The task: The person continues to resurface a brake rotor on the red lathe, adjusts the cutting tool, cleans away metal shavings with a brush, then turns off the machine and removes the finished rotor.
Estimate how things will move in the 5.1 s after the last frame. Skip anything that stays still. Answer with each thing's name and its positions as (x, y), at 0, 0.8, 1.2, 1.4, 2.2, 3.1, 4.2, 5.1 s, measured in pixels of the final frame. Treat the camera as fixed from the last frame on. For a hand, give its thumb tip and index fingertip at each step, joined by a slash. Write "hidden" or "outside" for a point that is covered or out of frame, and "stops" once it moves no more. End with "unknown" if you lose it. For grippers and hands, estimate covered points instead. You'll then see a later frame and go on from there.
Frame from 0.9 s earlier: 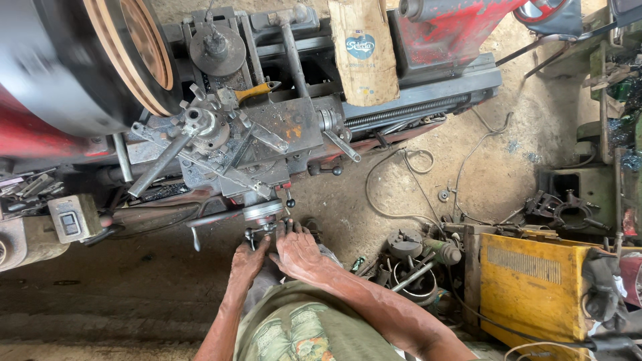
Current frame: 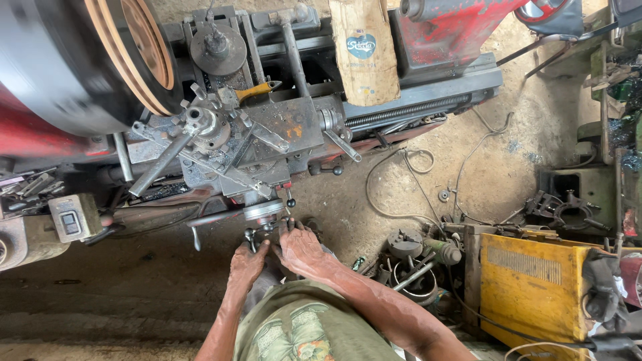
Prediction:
left hand: (270, 247)/(259, 257) (269, 250)/(260, 256) (267, 252)/(262, 255) (266, 252)/(262, 253) (262, 259)/(268, 250) (265, 256)/(270, 256) (272, 256)/(272, 254) (277, 255)/(281, 251)
right hand: (275, 257)/(284, 226) (272, 250)/(285, 230) (269, 248)/(285, 228) (267, 248)/(285, 228) (257, 250)/(280, 221) (256, 251)/(284, 244) (263, 246)/(279, 250) (270, 246)/(281, 245)

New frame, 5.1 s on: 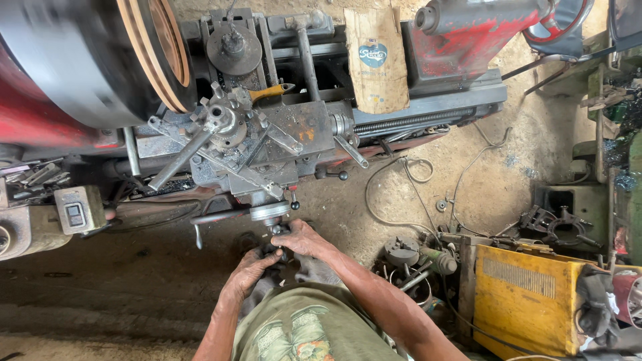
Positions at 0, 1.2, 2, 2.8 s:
left hand: (283, 257)/(286, 253) (283, 234)/(269, 237) (267, 236)/(268, 233) (269, 234)/(258, 233)
right hand: (277, 247)/(289, 247) (269, 246)/(280, 235) (280, 242)/(275, 237) (281, 238)/(283, 239)

